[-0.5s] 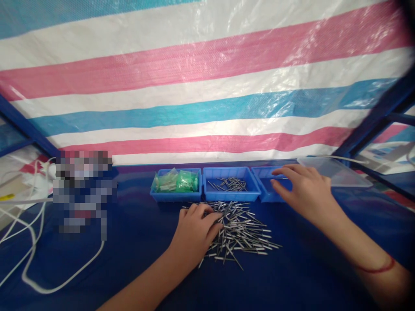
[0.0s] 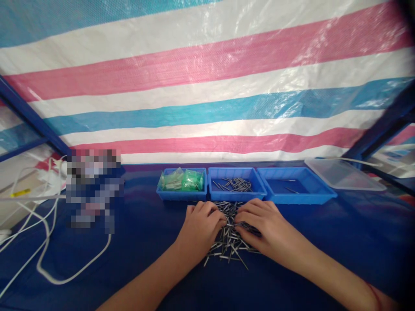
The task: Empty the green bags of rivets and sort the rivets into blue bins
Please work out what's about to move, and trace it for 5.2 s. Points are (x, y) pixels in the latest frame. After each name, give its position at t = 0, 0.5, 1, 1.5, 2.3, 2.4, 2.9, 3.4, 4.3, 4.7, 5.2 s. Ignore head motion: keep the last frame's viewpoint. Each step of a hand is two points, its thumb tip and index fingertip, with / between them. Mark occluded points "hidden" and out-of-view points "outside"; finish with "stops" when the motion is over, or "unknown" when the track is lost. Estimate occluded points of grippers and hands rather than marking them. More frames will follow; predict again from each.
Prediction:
metal rivet: hidden (231, 218) (233, 217) (233, 217) (236, 215) (237, 216) (267, 202) (297, 189) stops
metal rivet: hidden hidden hidden hidden hidden hidden hidden hidden hidden (218, 203) (231, 214)
left hand: (224, 222)/(224, 222) (228, 220)/(230, 221) (230, 218)/(230, 218) (230, 219)/(232, 218) (230, 219)/(233, 219) (231, 220)/(233, 219) (218, 216)/(220, 216) (221, 217)/(221, 215) (219, 210)/(220, 214) (217, 206)/(221, 203) (226, 214)/(231, 216)
right hand: (239, 226)/(236, 226) (236, 224)/(231, 227) (236, 222)/(232, 225) (235, 223)/(231, 227) (241, 221)/(239, 222) (242, 220)/(240, 221) (281, 179)/(283, 173) (244, 212)/(244, 216) (241, 216)/(245, 226) (239, 220)/(237, 228) (240, 221)/(238, 233)

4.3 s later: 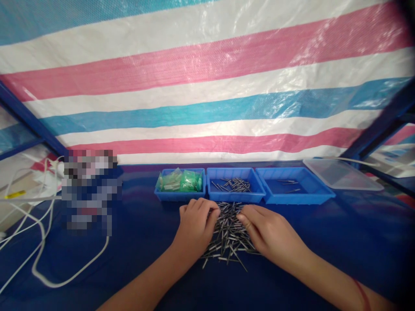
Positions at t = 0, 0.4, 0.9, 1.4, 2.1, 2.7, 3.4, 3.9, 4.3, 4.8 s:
metal rivet: hidden (217, 204) (230, 215) (232, 219) (243, 197) hidden hidden hidden hidden hidden
left hand: (218, 211)/(219, 215) (216, 208)/(220, 203) (225, 215)/(230, 217) (227, 217)/(233, 217) (225, 217)/(228, 209) (224, 223)/(223, 218) (223, 213)/(226, 212) (230, 218)/(233, 219) (227, 217)/(228, 216) (229, 220)/(231, 218)
right hand: (240, 217)/(244, 227) (238, 221)/(236, 230) (239, 222)/(237, 235) (232, 225)/(230, 235) (255, 200)/(253, 206) (268, 188)/(278, 200) (237, 216)/(233, 210) (240, 216)/(235, 218) (241, 216)/(235, 217) (238, 218)/(232, 219)

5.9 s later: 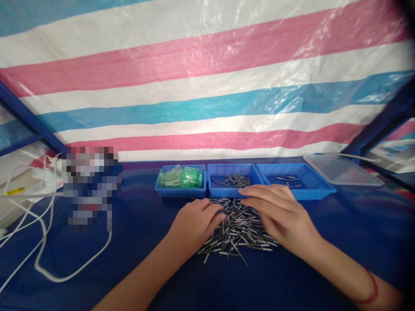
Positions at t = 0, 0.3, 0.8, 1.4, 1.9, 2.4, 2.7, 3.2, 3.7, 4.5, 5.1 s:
left hand: (223, 216)/(223, 210) (214, 213)/(217, 210) (210, 209)/(212, 212) (225, 211)/(227, 203) (228, 214)/(231, 214) (227, 213)/(230, 211) (229, 216)/(232, 216) (220, 218)/(218, 220) (218, 217)/(217, 220) (220, 217)/(217, 220) (230, 216)/(232, 218)
right hand: (256, 207)/(243, 205) (237, 218)/(228, 210) (237, 216)/(228, 215) (236, 219)/(232, 226) (236, 220)/(234, 227) (241, 213)/(238, 218) (245, 212)/(245, 219) (275, 176)/(283, 171) (243, 207)/(244, 210) (234, 219)/(236, 225) (233, 223)/(238, 237)

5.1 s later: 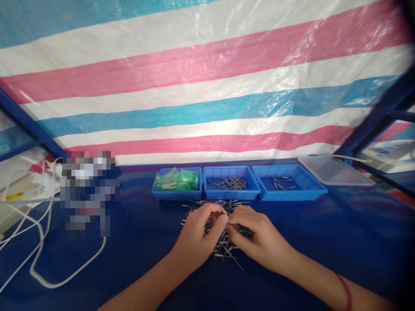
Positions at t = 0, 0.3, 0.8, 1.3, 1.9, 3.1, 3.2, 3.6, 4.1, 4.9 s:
metal rivet: (227, 218) (227, 217) (229, 217) (245, 202) hidden hidden hidden hidden hidden hidden
metal rivet: hidden hidden hidden hidden hidden (226, 216) (227, 216) (226, 214) (238, 208) hidden
left hand: (224, 218)/(226, 220) (224, 218)/(225, 221) (223, 216)/(226, 218) (227, 223)/(230, 215) (219, 223)/(219, 225) (223, 216)/(226, 217) (224, 216)/(227, 217) (220, 214)/(225, 212) (223, 218)/(226, 212) (216, 219)/(213, 218)
right hand: (227, 225)/(231, 238) (228, 226)/(226, 232) (232, 222)/(233, 229) (251, 204)/(250, 208) (264, 183)/(265, 183) (229, 222)/(227, 231) (229, 221)/(228, 231) (231, 219)/(228, 221) (238, 212)/(237, 214) (257, 188)/(256, 188)

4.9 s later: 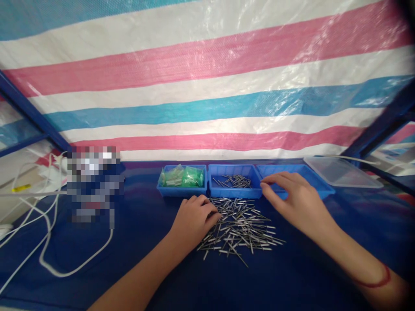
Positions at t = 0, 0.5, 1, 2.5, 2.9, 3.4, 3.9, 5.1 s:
metal rivet: hidden hidden (231, 212) (231, 209) (272, 173) hidden hidden hidden
left hand: (221, 215)/(217, 214) (222, 217)/(222, 217) (228, 212)/(230, 213) (228, 213)/(229, 213) (224, 219)/(224, 209) (222, 215)/(220, 216) (231, 215)/(235, 214) (226, 211)/(229, 208)
right hand: (263, 186)/(262, 186) (240, 213)/(234, 214) (233, 217)/(227, 216) (240, 213)/(235, 213) (278, 182)/(277, 180) (256, 199)/(254, 197) (230, 226)/(226, 231) (238, 214)/(235, 216)

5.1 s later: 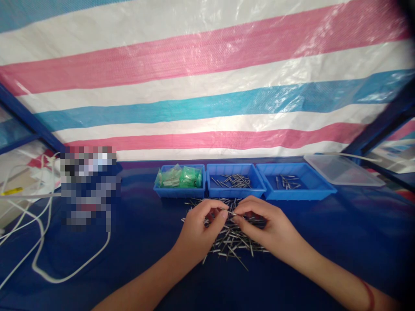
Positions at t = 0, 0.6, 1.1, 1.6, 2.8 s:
left hand: (225, 214)/(228, 210) (227, 229)/(226, 216) (223, 216)/(224, 217) (227, 217)/(230, 215) (230, 216)/(232, 219)
right hand: (237, 217)/(234, 218) (286, 174)/(289, 178) (261, 190)/(262, 192) (235, 218)/(232, 222) (241, 211)/(238, 212)

